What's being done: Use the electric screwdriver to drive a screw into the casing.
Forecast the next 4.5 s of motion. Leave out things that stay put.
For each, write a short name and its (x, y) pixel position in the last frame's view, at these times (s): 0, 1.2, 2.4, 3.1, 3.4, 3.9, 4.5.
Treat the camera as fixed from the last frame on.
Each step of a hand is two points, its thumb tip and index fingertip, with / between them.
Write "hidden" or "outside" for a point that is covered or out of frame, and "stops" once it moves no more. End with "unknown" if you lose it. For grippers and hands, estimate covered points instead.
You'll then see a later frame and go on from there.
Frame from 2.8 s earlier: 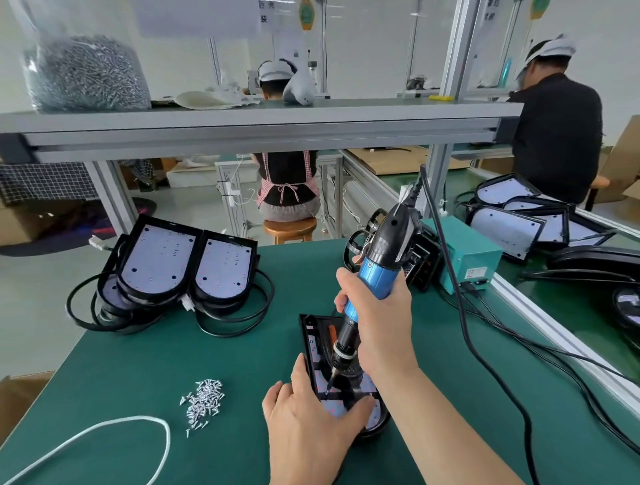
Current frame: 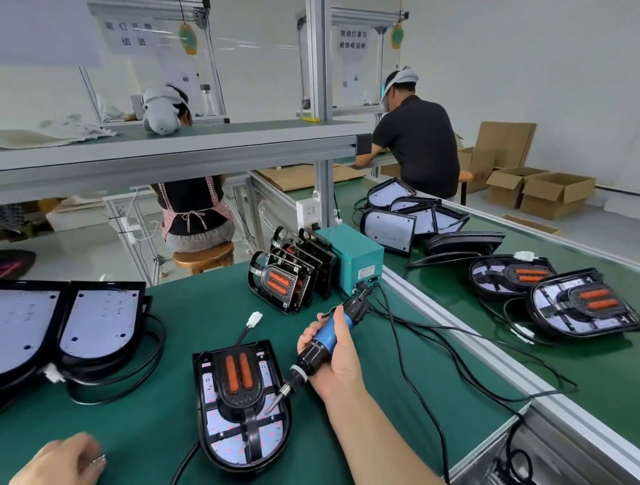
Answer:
blue and black electric screwdriver: (322, 347) (296, 336) (277, 345) (277, 339) (277, 335) (270, 330) (267, 334)
small silver screw: (99, 459) hidden (200, 415) (193, 405) (194, 394) (186, 393) (187, 393)
left hand: outside/(115, 461) (160, 440)/(166, 420) (197, 442)/(207, 421) (202, 406)/(204, 372) (208, 411)/(212, 392) (195, 405)/(196, 392) (191, 403)/(195, 393)
right hand: (330, 306)/(316, 318) (297, 291)/(297, 304) (271, 307)/(278, 318) (274, 303)/(279, 317) (274, 299)/(280, 309) (265, 295)/(274, 302) (264, 296)/(273, 304)

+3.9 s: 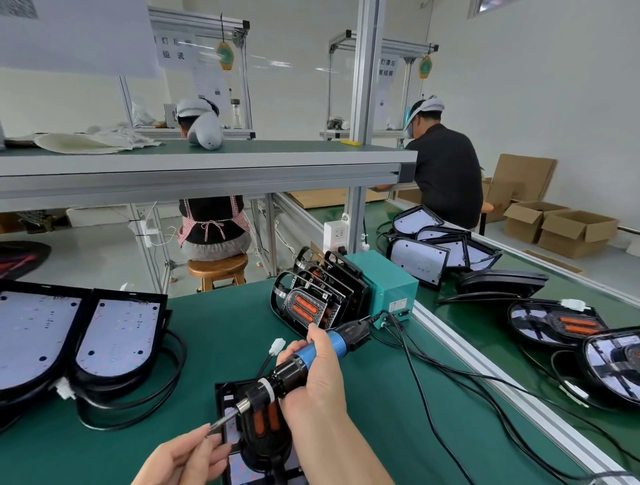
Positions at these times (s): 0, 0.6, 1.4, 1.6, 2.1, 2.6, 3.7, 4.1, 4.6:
blue and black electric screwdriver: (300, 365) (294, 369) (301, 370) (301, 372) (302, 380) (304, 381) (268, 297) (255, 297) (239, 297)
small silver screw: (209, 432) (210, 433) (218, 434) (218, 435) (223, 436) (217, 441) (229, 399) stops
left hand: (216, 446)/(221, 432) (213, 445)/(220, 435) (216, 444)/(222, 434) (214, 445)/(224, 430) (224, 448)/(231, 435) (230, 449)/(232, 420) (268, 412)/(238, 419) (269, 412)/(237, 415) (269, 411)/(237, 421)
right hand: (298, 325)/(304, 333) (296, 326)/(304, 335) (304, 327)/(311, 334) (304, 330)/(311, 337) (305, 335)/(308, 353) (305, 336)/(310, 350) (254, 276)/(268, 276) (235, 280)/(250, 280) (217, 290)/(232, 289)

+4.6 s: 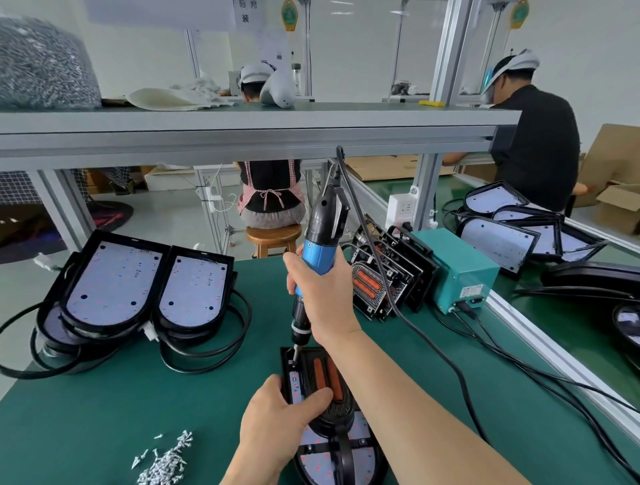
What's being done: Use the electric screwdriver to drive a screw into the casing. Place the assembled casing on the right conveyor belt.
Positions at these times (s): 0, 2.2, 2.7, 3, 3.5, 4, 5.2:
blue and black electric screwdriver: (316, 265) (431, 382) (455, 391) stops
assembled black casing with orange strips: (332, 416) (340, 391) (363, 409) (372, 353) (322, 303) (361, 384) outside
left hand: (332, 382)/(299, 385) (338, 356)/(310, 325) (346, 346)/(327, 303) (355, 347)/(339, 298) (305, 291)/(291, 244) (342, 336)/(329, 297) (316, 362)/(327, 370)
right hand: (287, 256)/(301, 257) (398, 382)/(397, 337) unknown

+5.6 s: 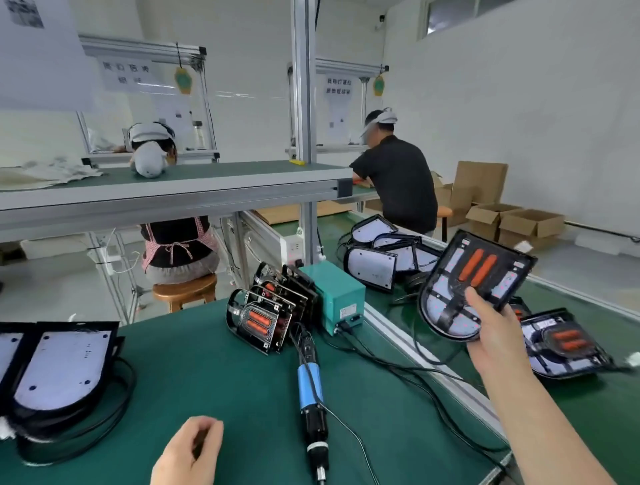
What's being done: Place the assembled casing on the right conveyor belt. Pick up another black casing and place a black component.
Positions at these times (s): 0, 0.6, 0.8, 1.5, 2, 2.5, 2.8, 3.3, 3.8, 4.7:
assembled black casing with orange strips: (473, 286) (500, 299) (493, 292) (526, 295) (503, 305) stops
black casing with white LED panel: (62, 368) (62, 368) (62, 368) (62, 368) (62, 368) (62, 368) (62, 368) (64, 367) (65, 367) (163, 414)
left hand: (226, 427)/(226, 431) (230, 432)/(230, 436) (230, 434)/(229, 438) (237, 432)/(233, 421) (232, 433)/(230, 441) (231, 428)/(228, 437) (195, 420)/(199, 421) (34, 384)/outside (22, 399)/(4, 392) (129, 459)/(111, 455)
right hand: (464, 292)/(470, 280) (490, 301)/(504, 298) (487, 294)/(500, 294) (514, 299)/(558, 322) (443, 307)/(483, 299) (276, 362)/(293, 327) (236, 400)/(263, 361) (284, 400)/(305, 363) (272, 400)/(299, 363) (211, 405)/(235, 384)

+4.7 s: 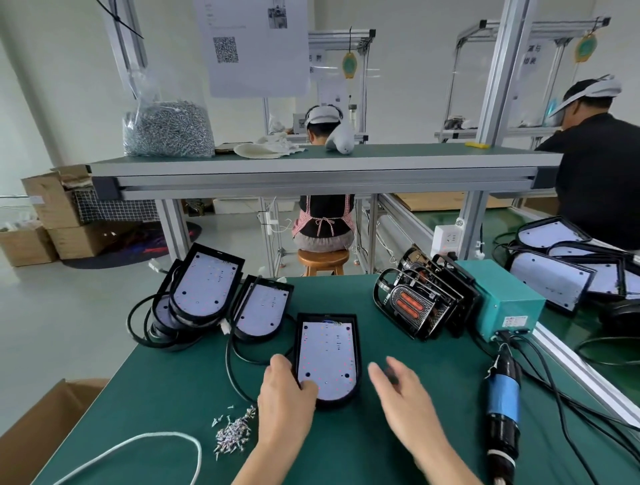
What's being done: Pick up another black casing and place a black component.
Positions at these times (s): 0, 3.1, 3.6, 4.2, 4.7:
black casing with white LED panel: (327, 358) hidden hidden (361, 385) (359, 400)
black frame component with orange strips: (405, 303) hidden hidden (413, 296) (365, 382)

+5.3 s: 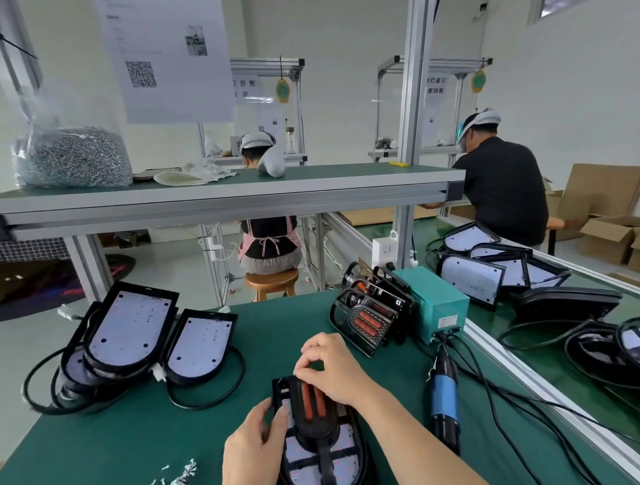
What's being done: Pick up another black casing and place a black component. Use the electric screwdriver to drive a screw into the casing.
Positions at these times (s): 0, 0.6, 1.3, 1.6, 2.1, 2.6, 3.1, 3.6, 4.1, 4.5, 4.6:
blue and black electric screwdriver: (444, 408) (444, 408) (444, 408) (444, 408) (444, 408) (444, 408) (442, 409) (438, 408) (410, 353) (392, 360) (387, 359)
black frame component with orange strips: (317, 425) (314, 427) (302, 436) (302, 435) (307, 439) (304, 454) (305, 435) stops
small silver screw: hidden hidden hidden hidden hidden hidden hidden (288, 423) (336, 446) hidden hidden
left hand: (282, 401)/(279, 394) (280, 412)/(271, 395) (191, 416)/(204, 416) (156, 474)/(164, 463) (165, 451)/(165, 459) (194, 462)/(184, 455) (186, 440)/(193, 440) (285, 429)/(283, 419) (322, 440)/(324, 438) (368, 456)/(371, 457) (363, 452)/(370, 452)
right hand: (297, 369)/(295, 373) (322, 394)/(336, 362) (331, 403)/(330, 378) (328, 402)/(331, 374) (328, 400)/(330, 372) (325, 403)/(331, 372) (421, 402)/(455, 396) (418, 376)/(424, 375) (422, 322)/(405, 314) (388, 323)/(390, 321) (379, 322)/(384, 322)

